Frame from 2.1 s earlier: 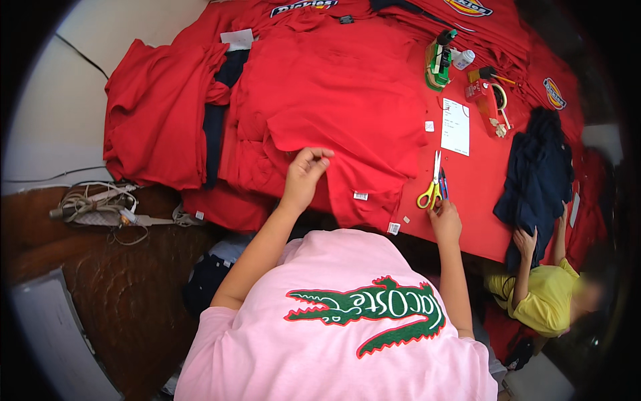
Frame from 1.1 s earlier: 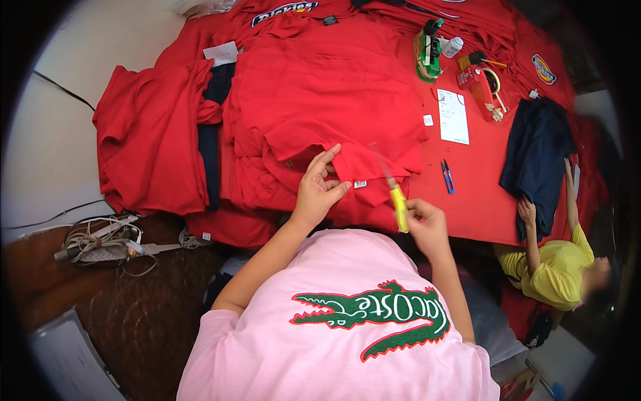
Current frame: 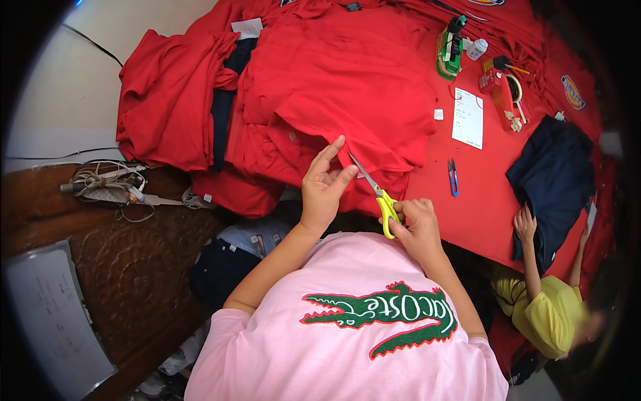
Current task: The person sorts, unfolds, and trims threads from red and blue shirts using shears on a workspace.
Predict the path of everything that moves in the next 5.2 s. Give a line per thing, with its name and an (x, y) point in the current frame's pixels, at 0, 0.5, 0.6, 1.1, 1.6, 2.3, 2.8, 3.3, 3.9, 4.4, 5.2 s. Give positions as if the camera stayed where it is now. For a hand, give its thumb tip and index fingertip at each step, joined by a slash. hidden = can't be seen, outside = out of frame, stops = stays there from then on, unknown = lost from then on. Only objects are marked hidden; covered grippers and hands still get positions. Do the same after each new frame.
yellow-handled scissors: (380, 193) (378, 188) (377, 187) (374, 182) (367, 181) (355, 181) (345, 181) (341, 180) (341, 183) (343, 181) (394, 171)
red T-shirt: (346, 122) (341, 122) (339, 122) (338, 121) (335, 119) (327, 124) (321, 124) (322, 126) (321, 128) (323, 128) (306, 146)
left hand: (354, 174)/(336, 134) (356, 180)/(333, 137) (354, 177)/(330, 136) (354, 178)/(327, 135) (347, 175)/(316, 134) (332, 178)/(301, 139) (320, 176)/(293, 141) (318, 177)/(286, 141) (312, 176)/(283, 143) (308, 173)/(280, 145) (227, 173)/(234, 151)
right hand: (389, 222)/(397, 212) (386, 215)/(397, 202) (387, 217)/(396, 205) (384, 210)/(394, 197) (378, 207)/(388, 194) (368, 207)/(377, 195) (361, 206)/(369, 192) (358, 205)/(365, 190) (357, 208)/(364, 191) (358, 206)/(365, 193) (378, 192)/(390, 175)

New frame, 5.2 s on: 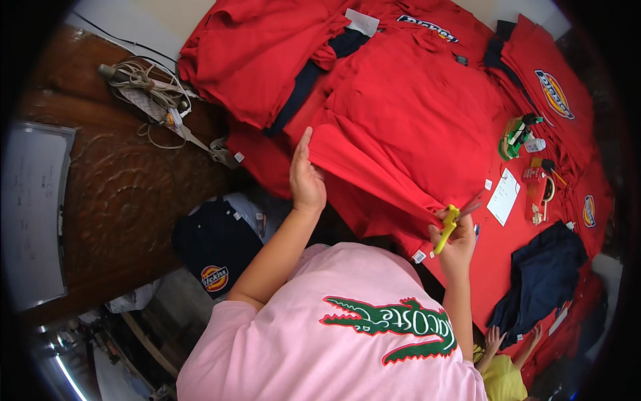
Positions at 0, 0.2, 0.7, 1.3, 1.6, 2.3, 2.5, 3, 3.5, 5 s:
yellow-handled scissors: (452, 218) (458, 215) (478, 209) (483, 250) stops
red T-shirt: (391, 160) (380, 156) (382, 153) (437, 136) (435, 133) (421, 130) (421, 128) (418, 129) (413, 132) (405, 128)
small piece of masking tape: hidden hidden hidden hidden hidden (537, 214) (537, 212) (540, 217) (537, 217) (362, 129)
left hand: (299, 145)/(310, 127) (271, 143)/(282, 117) (264, 131)/(284, 99) (408, 124)/(414, 106) (416, 126)/(415, 114) (404, 139)/(398, 122) (409, 135)/(403, 117) (402, 130)/(397, 113) (386, 126)/(382, 109) (336, 125)/(344, 111)
right hand: (429, 228)/(446, 219) (440, 227)/(453, 216) (475, 220)/(487, 214) (470, 262)/(474, 267) (467, 263)/(473, 267) (540, 216)/(540, 214) (538, 215)/(539, 214) (541, 220)/(544, 217) (538, 220)/(543, 221) (401, 132)/(397, 124)

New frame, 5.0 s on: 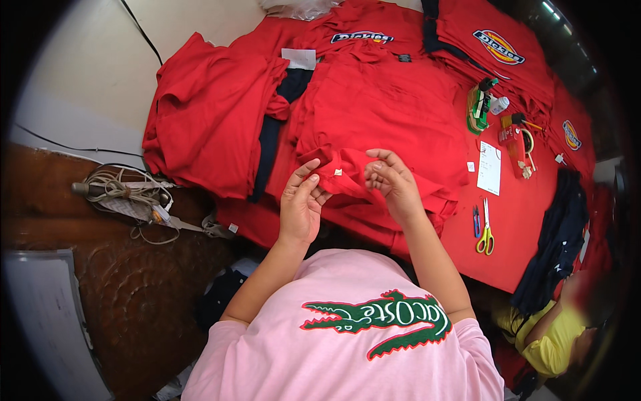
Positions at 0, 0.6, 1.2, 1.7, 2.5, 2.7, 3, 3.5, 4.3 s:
red T-shirt: (376, 150) (376, 150) (377, 147) (375, 148) (378, 169) (368, 192) (364, 205) (389, 113) (389, 113)
red T-shirt: hidden hidden hidden hidden hidden hidden hidden (362, 211) (362, 229)
small piece of masking tape: (339, 172) (337, 180) (346, 189) (334, 174) (300, 176) hidden hidden hidden hidden
left hand: (314, 179)/(316, 162) (328, 177)/(324, 166) (309, 162)/(301, 163) (325, 175)/(317, 168) (298, 186)/(299, 169) (276, 198)/(280, 190) (266, 159)/(268, 163) (283, 201)/(282, 198) (268, 216)/(273, 219)
right hand: (375, 162)/(368, 155) (343, 183)/(347, 181) (348, 187)/(349, 191) (341, 171)/(341, 178) (417, 224)/(423, 212) (439, 260)/(438, 251) (461, 259)/(460, 249) (466, 238)/(470, 232) (443, 251)/(437, 247)

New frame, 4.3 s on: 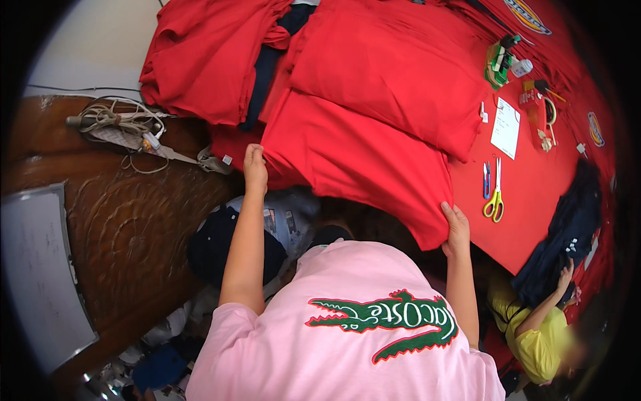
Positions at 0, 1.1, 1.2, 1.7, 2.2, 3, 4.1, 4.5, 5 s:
red T-shirt: (359, 165) (383, 96) (383, 96) (379, 103) (374, 98) (379, 112) (357, 105) (371, 109) (371, 101)
small piece of masking tape: hidden hidden hidden hidden hidden hidden (545, 145) (547, 154) (399, 85)
left hand: (260, 145)/(265, 149) (276, 88)/(277, 86) (282, 86)/(282, 82) (291, 82)/(287, 77) (296, 68)/(254, 43) (313, 89)/(309, 82) (294, 80)/(289, 74) (295, 80)/(289, 75) (294, 82)/(309, 79)
right hand: (446, 204)/(440, 198) (487, 184)/(485, 180) (480, 174)/(475, 173) (474, 172)/(472, 172) (481, 178)/(476, 177) (523, 174)/(520, 173) (549, 149)/(554, 142) (549, 155)/(555, 159) (410, 76)/(418, 63)

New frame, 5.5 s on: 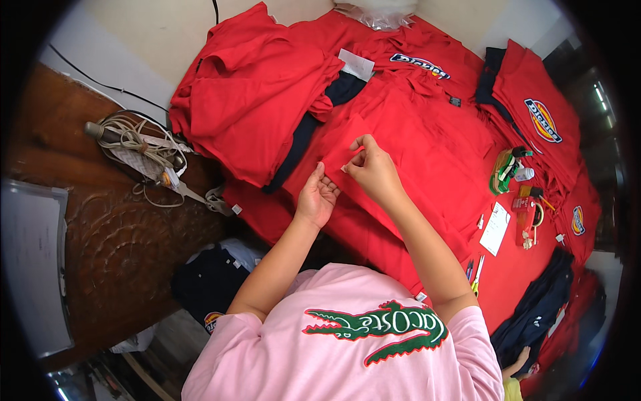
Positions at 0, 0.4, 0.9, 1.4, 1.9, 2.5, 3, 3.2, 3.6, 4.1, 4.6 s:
yellow-handled scissors: (478, 278) (478, 278) (478, 278) (478, 278) (478, 278) (478, 278) (478, 278) (478, 278) (475, 281) (471, 284) (498, 280)
red T-shirt: (396, 185) (403, 190) (391, 198) (407, 172) (411, 155) (411, 155) (411, 155) (411, 155) (411, 155) (411, 155) hidden
red T-shirt: (366, 241) (366, 241) (366, 241) (366, 241) (359, 237) (378, 219) (382, 193) (381, 194) (383, 195) (388, 197) (396, 202)
small piece of masking tape: (345, 168) (341, 168) (328, 172) hidden hidden hidden hidden hidden hidden hidden hidden
left hand: (317, 164)/(332, 160) (315, 162)/(329, 161) (305, 160)/(318, 159) (357, 79)/(361, 62) (297, 182)/(295, 176) (315, 131)/(315, 128) (333, 125)/(338, 115) (324, 129)/(325, 115) (316, 191)/(315, 185) (361, 197)/(355, 199) (366, 180)/(361, 181)
right hand: (350, 166)/(358, 150) (352, 171)/(365, 162) (452, 256)/(464, 259) (503, 248)/(498, 241) (421, 274)/(425, 273) (465, 251)/(469, 251) (466, 242)/(464, 239) (471, 259)/(471, 257) (464, 292)/(473, 291) (462, 295)/(468, 298) (489, 292)/(483, 285)

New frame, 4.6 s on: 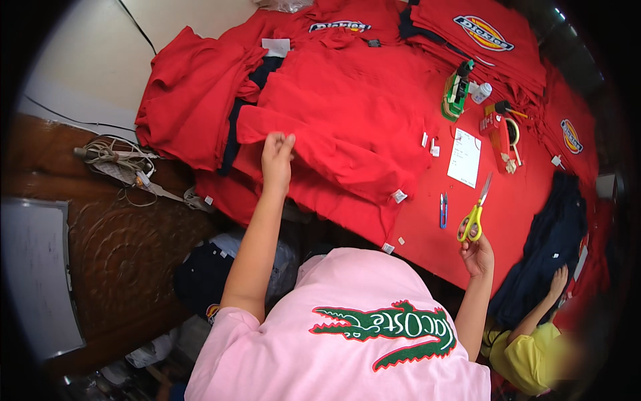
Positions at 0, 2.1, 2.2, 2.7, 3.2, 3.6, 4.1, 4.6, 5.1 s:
yellow-handled scissors: (478, 210) (345, 170) (344, 170) (340, 171) (327, 172) (328, 168) (327, 170) (325, 171) (306, 165)
left hand: (289, 136)/(286, 139) (333, 171)/(315, 137) (333, 171)/(312, 136) (329, 168)/(310, 138) (326, 177)/(300, 139) (329, 178)/(305, 141) (322, 169)/(304, 144) (319, 168)/(296, 145) (317, 176)/(289, 143)
right hand: (473, 227)/(466, 221) (360, 210)/(376, 200) (360, 210)/(375, 201) (360, 208)/(375, 201) (355, 209)/(371, 197) (356, 205)/(372, 195) (355, 206)/(370, 198) (353, 204)/(367, 200) (342, 200)/(361, 197)

